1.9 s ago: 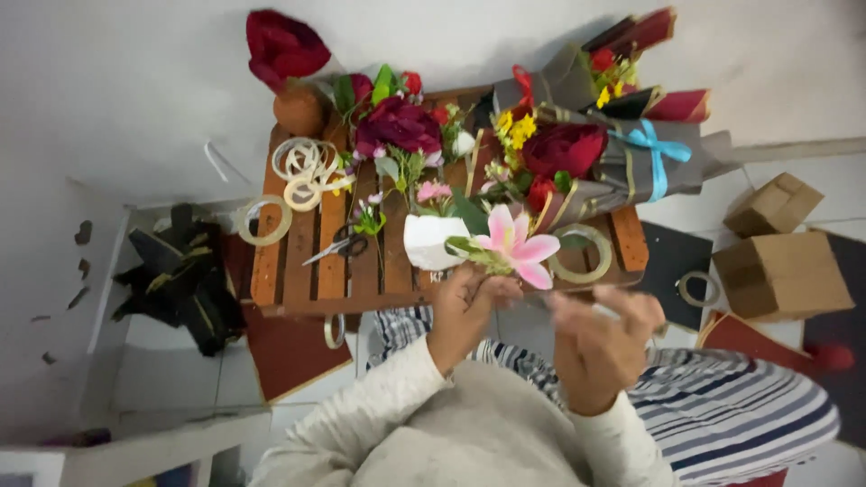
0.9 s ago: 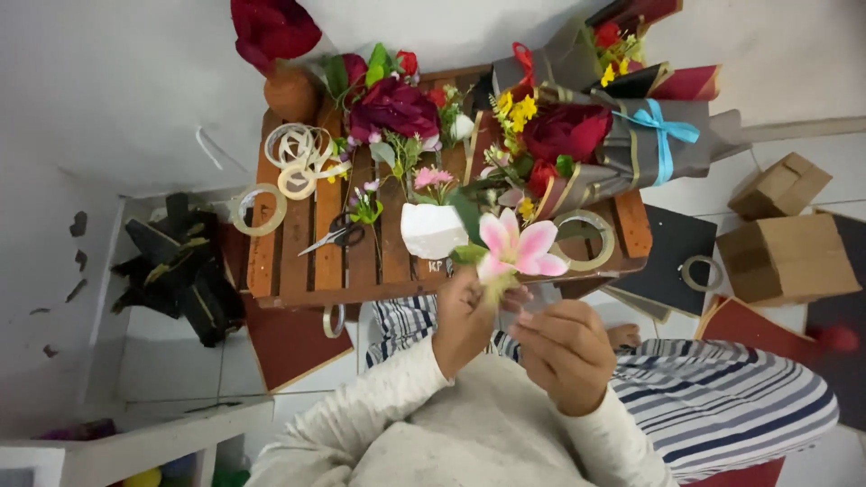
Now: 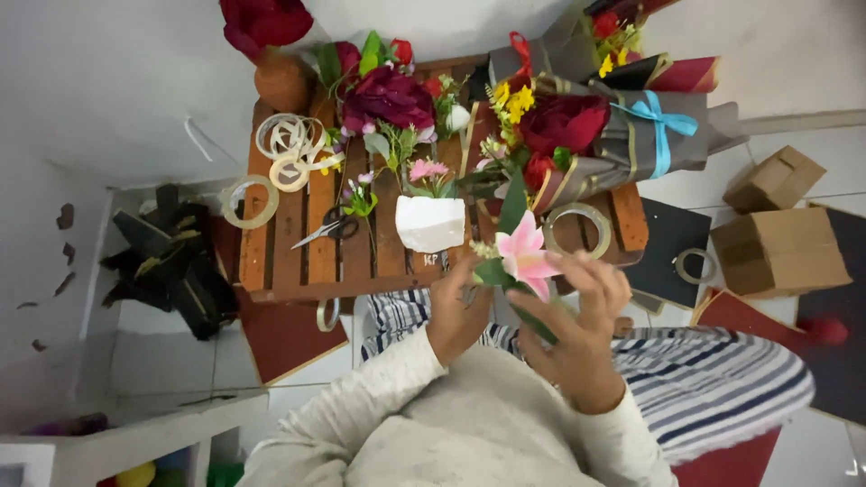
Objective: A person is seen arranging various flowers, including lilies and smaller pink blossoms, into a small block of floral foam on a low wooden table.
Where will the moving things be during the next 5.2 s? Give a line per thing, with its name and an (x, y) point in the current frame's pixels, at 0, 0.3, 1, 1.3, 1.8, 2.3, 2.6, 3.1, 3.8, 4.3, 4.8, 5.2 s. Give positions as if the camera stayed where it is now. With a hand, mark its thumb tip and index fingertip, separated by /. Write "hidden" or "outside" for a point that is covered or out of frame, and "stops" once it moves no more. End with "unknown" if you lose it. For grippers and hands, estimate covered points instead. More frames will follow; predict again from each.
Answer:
pink artificial lily with green leaves: (520, 257) (528, 249) (476, 216) (467, 202) (507, 264) (512, 258) (496, 241) (491, 238) (502, 265) (504, 260) (534, 244) (523, 247)
left hand: (485, 274)/(490, 257) (498, 269)/(500, 246) (471, 250)/(471, 234) (458, 243)/(455, 225) (485, 288)/(490, 272) (496, 291)/(494, 270) (483, 281)/(474, 259) (468, 267)/(466, 248) (481, 288)/(487, 267) (491, 290)/(492, 268) (511, 273)/(517, 260) (499, 267)/(500, 252)
right hand: (517, 306)/(506, 294) (533, 272)/(541, 280) (532, 304)/(525, 315) (533, 325)/(546, 334) (502, 293)/(503, 286) (506, 301)/(493, 305) (494, 326)/(488, 317) (513, 375)/(505, 373) (508, 286)/(486, 293) (497, 301)/(483, 307) (564, 261)/(520, 259) (555, 271)/(545, 277)

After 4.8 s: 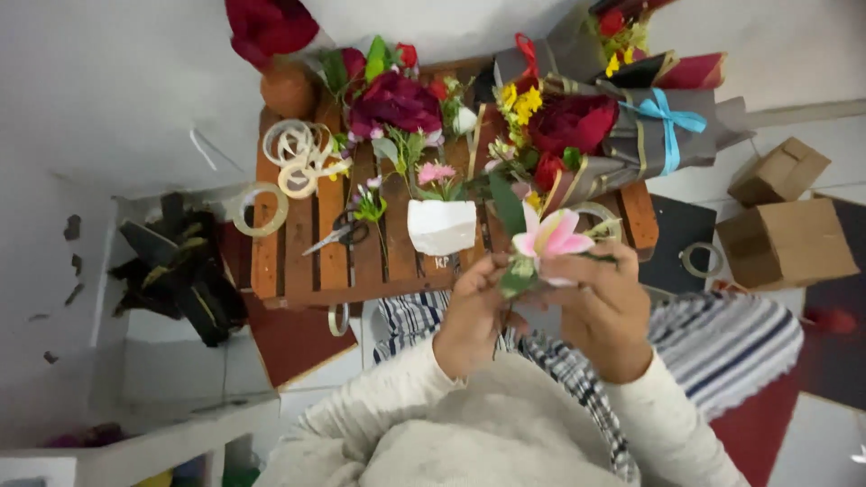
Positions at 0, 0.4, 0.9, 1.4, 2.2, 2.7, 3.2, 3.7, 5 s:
pink artificial lily with green leaves: (541, 245) (530, 249) (533, 246) (511, 241) (521, 281) (494, 270) (495, 267) (505, 271) (499, 235)
left hand: (518, 274)/(523, 260) (505, 268)/(505, 253) (499, 265)/(510, 254) (487, 257)/(491, 247) (511, 269)/(532, 257) (466, 279)/(488, 257) (475, 273)/(485, 250) (479, 264)/(493, 249) (476, 256)/(484, 245)
right hand: (573, 264)/(529, 262) (564, 273)/(553, 279) (506, 268)/(528, 246) (540, 279)/(534, 282) (532, 196)/(526, 194) (518, 255)/(513, 252) (550, 229)/(546, 229) (512, 264)/(512, 265) (587, 258)/(579, 252)

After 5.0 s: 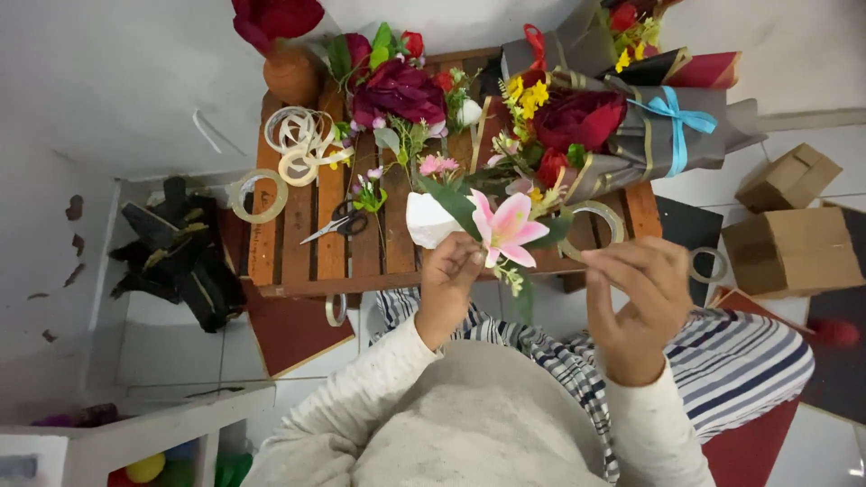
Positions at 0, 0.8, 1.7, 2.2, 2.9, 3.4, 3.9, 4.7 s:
pink artificial lily with green leaves: (502, 233) (515, 243) (508, 268) (491, 262) (500, 258) (478, 244) (503, 261) (506, 267)
left hand: (478, 253)/(486, 243) (486, 262)/(497, 254) (489, 272)/(493, 254) (480, 268)/(481, 251) (480, 265)/(485, 240) (466, 251)/(470, 231) (489, 273)/(495, 257) (496, 282)/(497, 253)
right hand: (592, 258)/(584, 252) (528, 273)/(524, 276) (531, 266)/(542, 275) (536, 277)/(539, 233) (573, 238)/(582, 240) (573, 256)/(557, 247) (567, 246)/(560, 249) (567, 245)/(593, 224)

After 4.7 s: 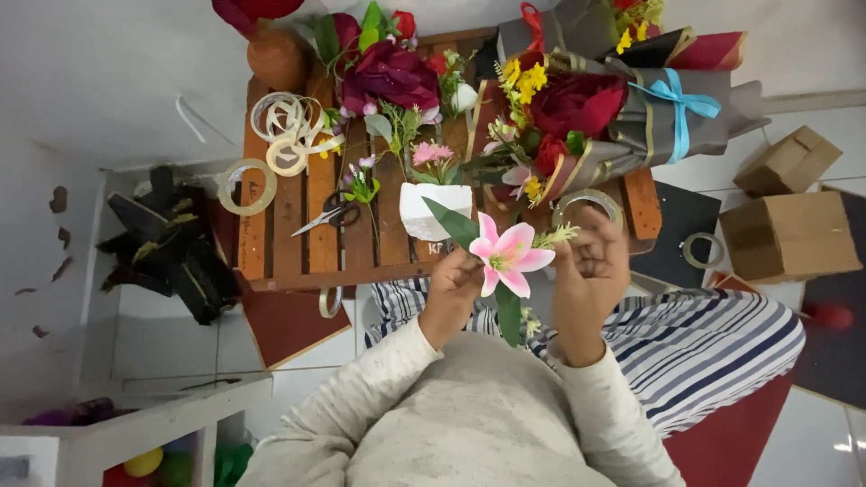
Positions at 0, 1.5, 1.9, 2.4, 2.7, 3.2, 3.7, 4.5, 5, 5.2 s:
left hand: (492, 274)/(493, 245) (480, 269)/(484, 247) (481, 266)/(486, 251) (494, 269)/(491, 248) (490, 279)/(491, 259) (484, 260)/(499, 256) (481, 258)/(490, 253) (496, 272)/(497, 263) (480, 260)/(482, 254) (482, 262)/(491, 256)
right hand: (564, 236)/(591, 214) (595, 232)/(598, 226) (650, 241)/(660, 237) (488, 289)/(503, 258) (506, 272)/(498, 271) (527, 274)/(517, 282) (523, 279)/(530, 265) (532, 296)/(515, 304) (549, 271)/(529, 266) (516, 268)/(510, 271)

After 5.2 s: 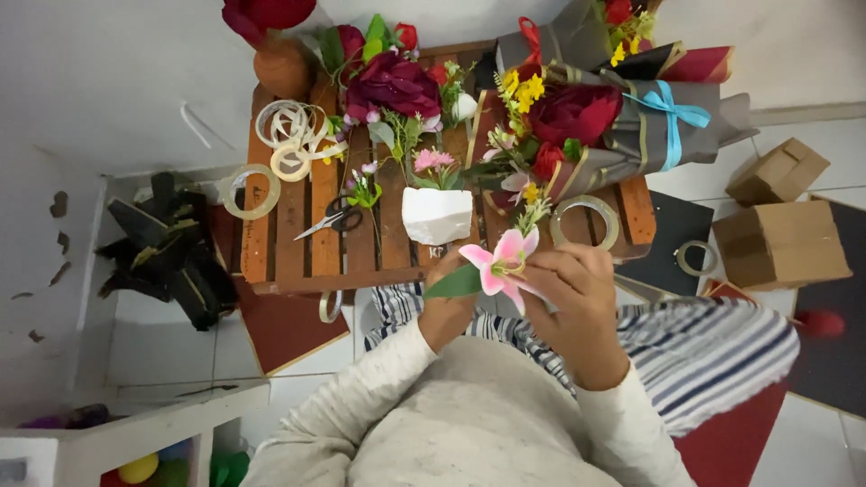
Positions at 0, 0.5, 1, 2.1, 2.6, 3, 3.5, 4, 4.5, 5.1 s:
pink artificial lily with green leaves: (501, 268) (495, 255) (509, 251) (513, 254) (490, 235) (489, 263) (482, 235) (496, 262) (468, 244) (486, 267)
left hand: (480, 264)/(490, 259) (463, 254)/(474, 256) (512, 283)/(511, 276) (481, 267)/(492, 264) (470, 254)/(472, 250) (470, 255)/(481, 272) (471, 254)/(473, 246) (471, 262)/(476, 253) (446, 263)/(459, 221) (459, 256)/(480, 254)
right hand: (515, 270)/(509, 272) (538, 303)/(540, 276) (515, 269)/(507, 272) (508, 259)/(504, 268) (534, 309)/(536, 304) (498, 275)/(499, 266) (531, 271)/(516, 277) (521, 260)/(546, 239) (535, 249)/(551, 250) (484, 271)/(495, 251)

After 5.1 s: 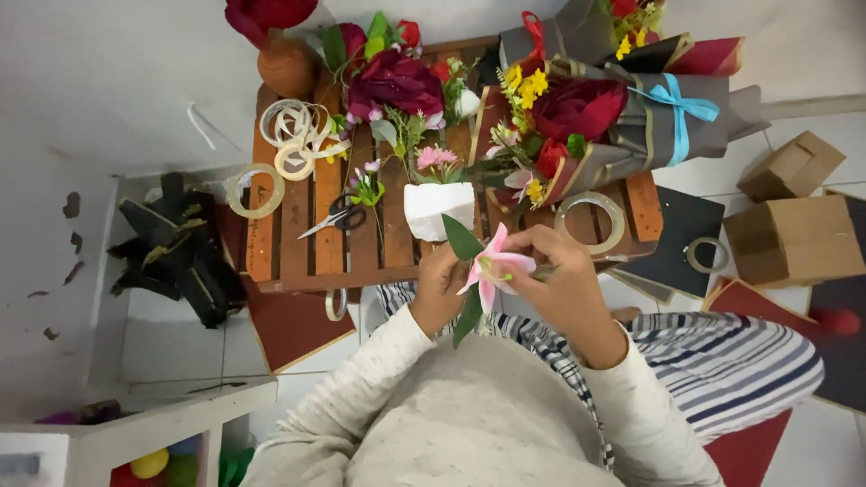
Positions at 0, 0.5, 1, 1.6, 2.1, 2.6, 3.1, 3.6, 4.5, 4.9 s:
pink artificial lily with green leaves: (490, 265) (497, 268) (503, 299) (494, 246) (499, 245) (509, 246) (501, 223) (518, 238) (521, 236) (526, 245)
left hand: (463, 254)/(484, 252) (493, 282)/(501, 257) (496, 308)/(508, 289) (486, 263)/(492, 277) (483, 271)/(497, 260) (495, 269)/(507, 265) (485, 247)/(488, 244) (495, 255)/(499, 248) (489, 270)/(498, 245) (485, 263)/(500, 254)
right hand: (487, 269)/(499, 249) (540, 241)/(542, 240) (510, 284)/(514, 276) (570, 256)/(563, 237) (521, 271)/(510, 261) (536, 257)/(508, 263) (567, 262)/(558, 249) (522, 252)/(508, 257) (522, 248)/(519, 248) (531, 252)/(528, 256)

